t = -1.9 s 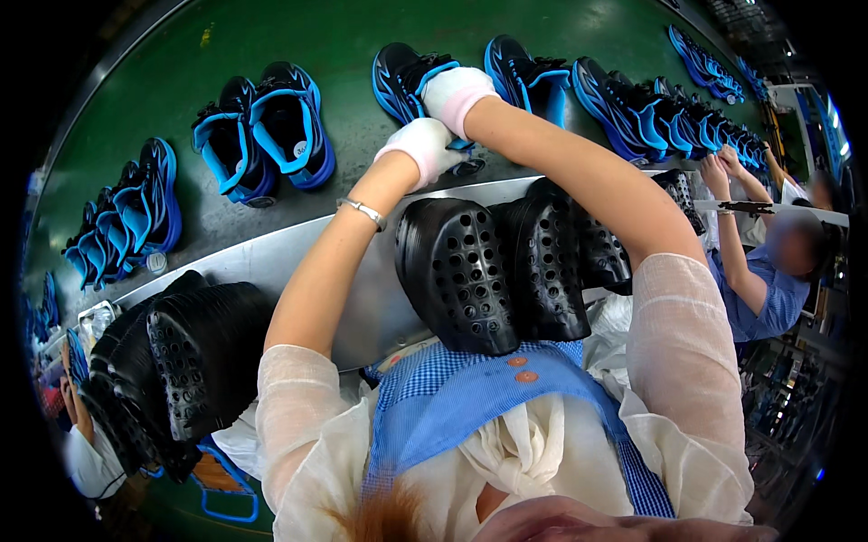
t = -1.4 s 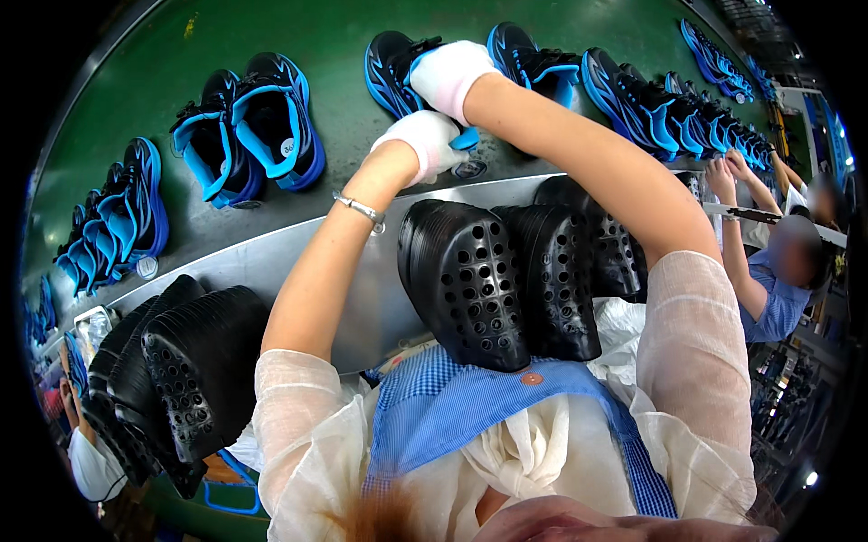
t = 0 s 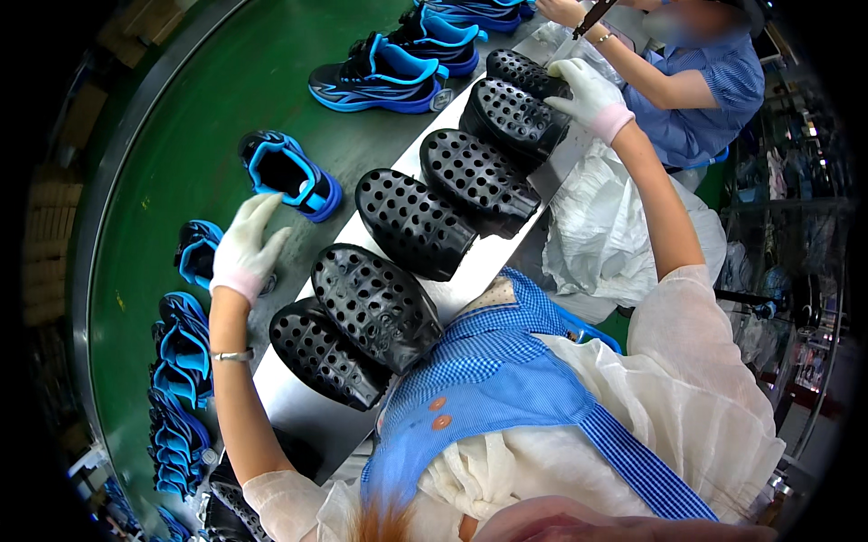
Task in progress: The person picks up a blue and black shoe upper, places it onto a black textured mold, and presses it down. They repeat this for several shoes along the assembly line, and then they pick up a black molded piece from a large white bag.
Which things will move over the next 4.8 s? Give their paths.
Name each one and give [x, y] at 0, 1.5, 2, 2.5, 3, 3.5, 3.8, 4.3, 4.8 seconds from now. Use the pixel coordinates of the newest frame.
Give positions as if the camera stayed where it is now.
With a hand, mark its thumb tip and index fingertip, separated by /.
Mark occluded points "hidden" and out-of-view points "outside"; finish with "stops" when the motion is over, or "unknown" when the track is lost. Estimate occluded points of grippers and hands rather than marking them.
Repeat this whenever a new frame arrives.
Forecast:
blue and black sneaker: [290, 173] [290, 173] [290, 173] [250, 207] [252, 207] [253, 207] [259, 205] [252, 216] [234, 230]
blue and black sneaker: [376, 79] [376, 79] [376, 79] [376, 79] [376, 79] [376, 79] [376, 79] [376, 79] [370, 104]
black perforated shoe insert: [523, 73] [232, 264] [268, 221] [260, 196] hidden hidden hidden hidden hidden
black perforated shoe insert: [515, 115] [515, 115] [515, 115] [515, 115] [515, 115] [515, 115] [515, 115] [515, 115] [538, 99]
left hand: [283, 232]/[277, 197] [219, 271]/[228, 248] [256, 238]/[284, 233] [294, 221]/[289, 209] [305, 219]/[301, 221] [302, 218]/[297, 230] [300, 218]/[293, 226] [270, 239]/[259, 194] [383, 142]/[388, 107]
right hand: [551, 99]/[554, 73] [273, 279]/[282, 235] [280, 237]/[300, 209] [260, 203]/[282, 178] [272, 196]/[272, 190] [260, 205]/[263, 194] [289, 184]/[294, 167] [590, 115]/[584, 90] [581, 121]/[569, 92]

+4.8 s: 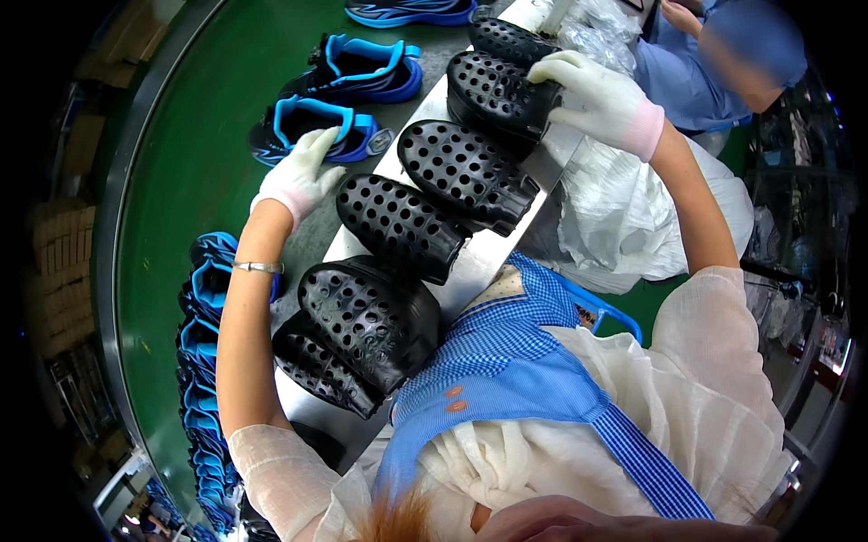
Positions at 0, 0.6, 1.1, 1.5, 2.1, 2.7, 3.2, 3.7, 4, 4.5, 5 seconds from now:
blue and black sneaker: [315, 131] [281, 186] [269, 236] [260, 299] [236, 251] [257, 212] [257, 214] [254, 218] [231, 254] [247, 238] [235, 250]
blue and black sneaker: [355, 70] [355, 70] [355, 70] [355, 70] [355, 70] [355, 70] [355, 70] [355, 70] [355, 70] [355, 70] [328, 119]
black perforated shoe insert: [502, 88] [508, 73] [248, 258] [201, 283] [278, 192] hidden hidden hidden hidden hidden hidden
black perforated shoe insert: [513, 39] [513, 39] [513, 39] [513, 39] [513, 39] [513, 39] [513, 39] [513, 39] [513, 39] [513, 39] [529, 47]
left hand: [339, 169]/[337, 128] [286, 224]/[277, 196] [158, 260]/[194, 212] [145, 304]/[154, 273] [289, 248]/[282, 217] [315, 222]/[307, 198] [323, 210]/[321, 225] [300, 219]/[295, 238] [253, 240]/[260, 241] [272, 271]/[253, 238] [334, 147]/[331, 117]
right hand: [560, 108]/[538, 74] [573, 102]/[556, 68] [306, 272]/[248, 228] [209, 333]/[200, 258] [279, 192]/[294, 159] [273, 191]/[274, 183] [288, 190]/[284, 187] [264, 200]/[274, 182] [424, 75]/[424, 58] [582, 64]/[583, 38] [565, 66]/[566, 43]

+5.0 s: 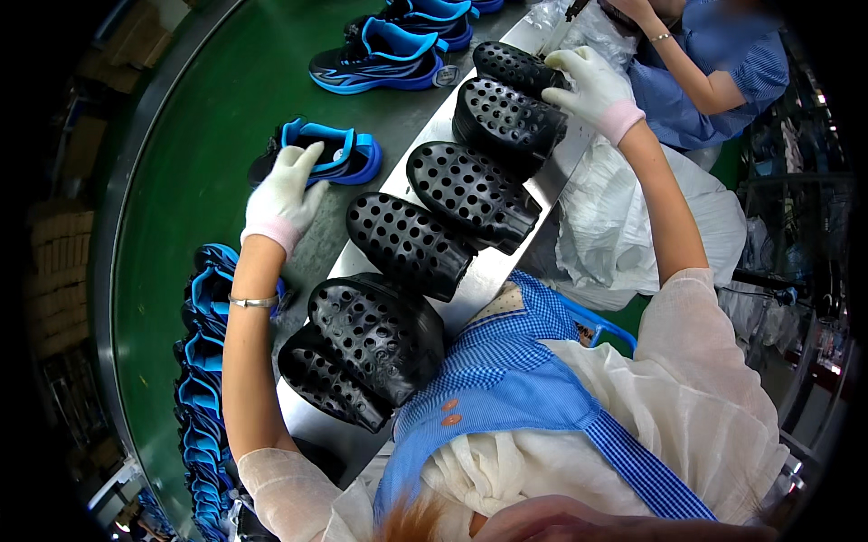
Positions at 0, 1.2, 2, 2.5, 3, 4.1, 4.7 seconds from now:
blue and black sneaker: [315, 153] [281, 289] [281, 289] [244, 276] [257, 248] [263, 249] [265, 255]
blue and black sneaker: [377, 58] [377, 58] [377, 58] [377, 58] [377, 58] [364, 93] [339, 134]
blue and black sneaker: [427, 20] [427, 20] [427, 20] [427, 20] [427, 20] [397, 55] [372, 105]
black perforated shoe insert: [517, 69] [312, 152] [288, 238] [277, 218] hidden hidden hidden
left hand: [322, 182]/[318, 150] [238, 268]/[230, 204] [271, 272]/[284, 252] [301, 269]/[293, 245] [327, 242]/[321, 247] [308, 246]/[305, 260] [312, 257]/[302, 267]
right hand: [554, 88]/[554, 63] [363, 192]/[326, 124] [294, 261]/[307, 222] [271, 233]/[287, 203] [285, 225]/[284, 219] [373, 63]/[392, 46] [350, 120]/[361, 108]

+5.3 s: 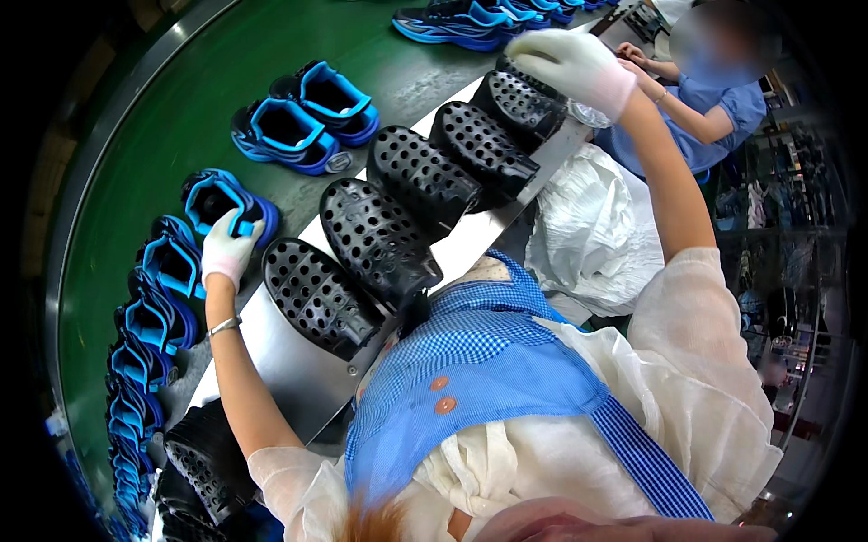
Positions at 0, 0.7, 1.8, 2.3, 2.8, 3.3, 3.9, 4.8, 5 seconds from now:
blue and black sneaker: [228, 206] [205, 223] stops
blue and black sneaker: [285, 135] [285, 135] [285, 135] [285, 148] [280, 158] [274, 162] [259, 176] [253, 183] [251, 185]
black perforated shoe insert: [522, 102] [546, 95] [282, 157] [283, 137] hidden hidden hidden hidden hidden
left hand: [260, 223]/[238, 211] [251, 208]/[234, 170] [253, 145]/[271, 149] [309, 184]/[301, 161] [327, 173]/[318, 179] [320, 181]/[311, 190] [293, 194]/[281, 195] [282, 207]/[268, 192] [280, 208]/[264, 191]
right hand: [520, 63]/[513, 51] [585, 122]/[580, 98] [306, 153]/[318, 132] [295, 127]/[314, 111] [292, 147]/[286, 144] [291, 157]/[281, 149] [542, 47]/[541, 44] [573, 103]/[577, 82] [576, 104]/[580, 86]

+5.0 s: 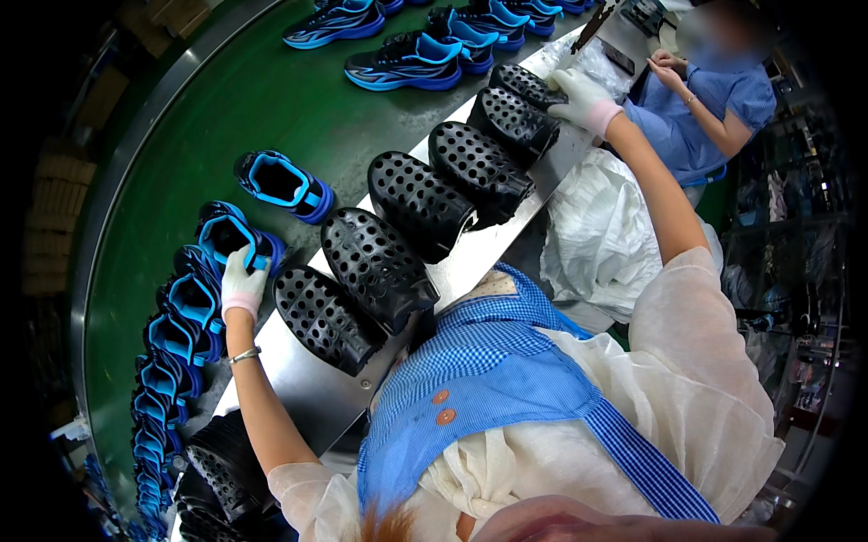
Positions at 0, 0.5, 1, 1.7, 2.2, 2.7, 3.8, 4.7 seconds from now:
blue and black sneaker: [239, 240] [234, 241] [234, 247] [209, 266] stops
blue and black sneaker: [285, 186] [285, 186] [285, 186] [285, 186] [285, 186] [248, 211] [258, 204] [264, 213]
blue and black sneaker: [403, 64] [403, 64] [403, 64] [403, 64] [403, 64] [403, 64] [403, 64] [363, 98]
blue and black sneaker: [457, 41] [457, 41] [457, 41] [457, 41] [457, 41] [457, 41] [457, 41] [422, 77]
black perforated shoe insert: [526, 85] [527, 85] [537, 87] [226, 252] [240, 235] [278, 200] hidden hidden
left hand: [265, 262]/[249, 246] [258, 270]/[244, 249] [252, 277]/[241, 256] [190, 238]/[225, 204] [227, 227]/[232, 211] [290, 230]/[284, 216] [315, 219]/[302, 213] [306, 226]/[292, 222]
right hand: [553, 107]/[555, 86] [566, 113]/[549, 85] [565, 105]/[555, 84] [267, 236]/[239, 213] [264, 238]/[278, 200] [276, 196]/[304, 171] [265, 207]/[265, 204] [393, 85]/[405, 75]

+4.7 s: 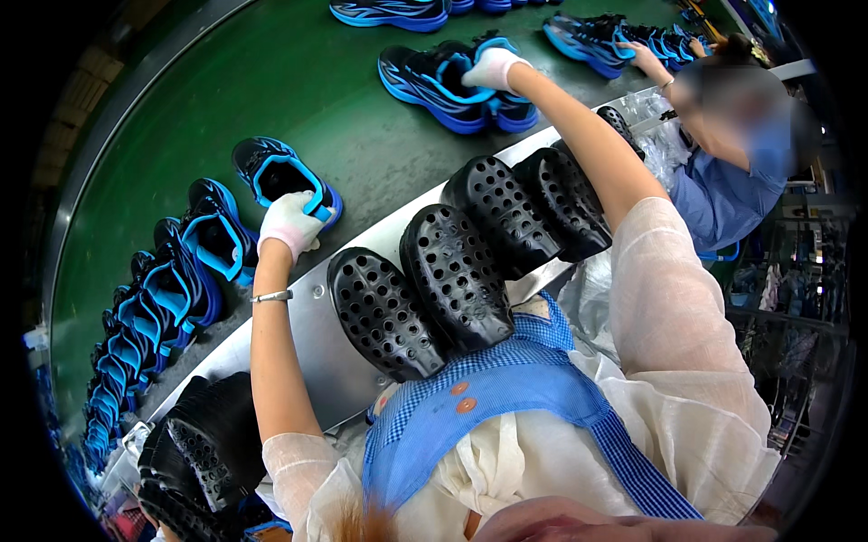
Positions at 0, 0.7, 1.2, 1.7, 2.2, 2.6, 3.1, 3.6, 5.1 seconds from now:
blue and black sneaker: [287, 183] [289, 180] [280, 183] [273, 186] [278, 186] [270, 190] [259, 195] stops
blue and black sneaker: [431, 88] [344, 129] [344, 129] [344, 129] [344, 129] [344, 129] [344, 129] [326, 137] [317, 144]
blue and black sneaker: [491, 84] [416, 124] stops
black perforated shoe insert: [625, 181] [625, 181] [625, 181] [627, 170] [668, 171] [375, 176] [330, 181] [341, 135] hidden
left hand: [332, 211]/[314, 200] [335, 206]/[320, 213] [310, 214]/[291, 214] [302, 218]/[285, 210] [277, 228]/[263, 188] [299, 114]/[354, 98] [278, 144]/[297, 142] [369, 169]/[358, 162] [354, 172]/[335, 175]
right hand: [467, 84]/[479, 77] [452, 83]/[449, 87] [657, 186]/[655, 168] [639, 189]/[638, 167] [664, 192]/[670, 165] [465, 204]/[446, 140] [359, 188]/[384, 159] [371, 121]/[388, 110] [536, 106]/[534, 101]

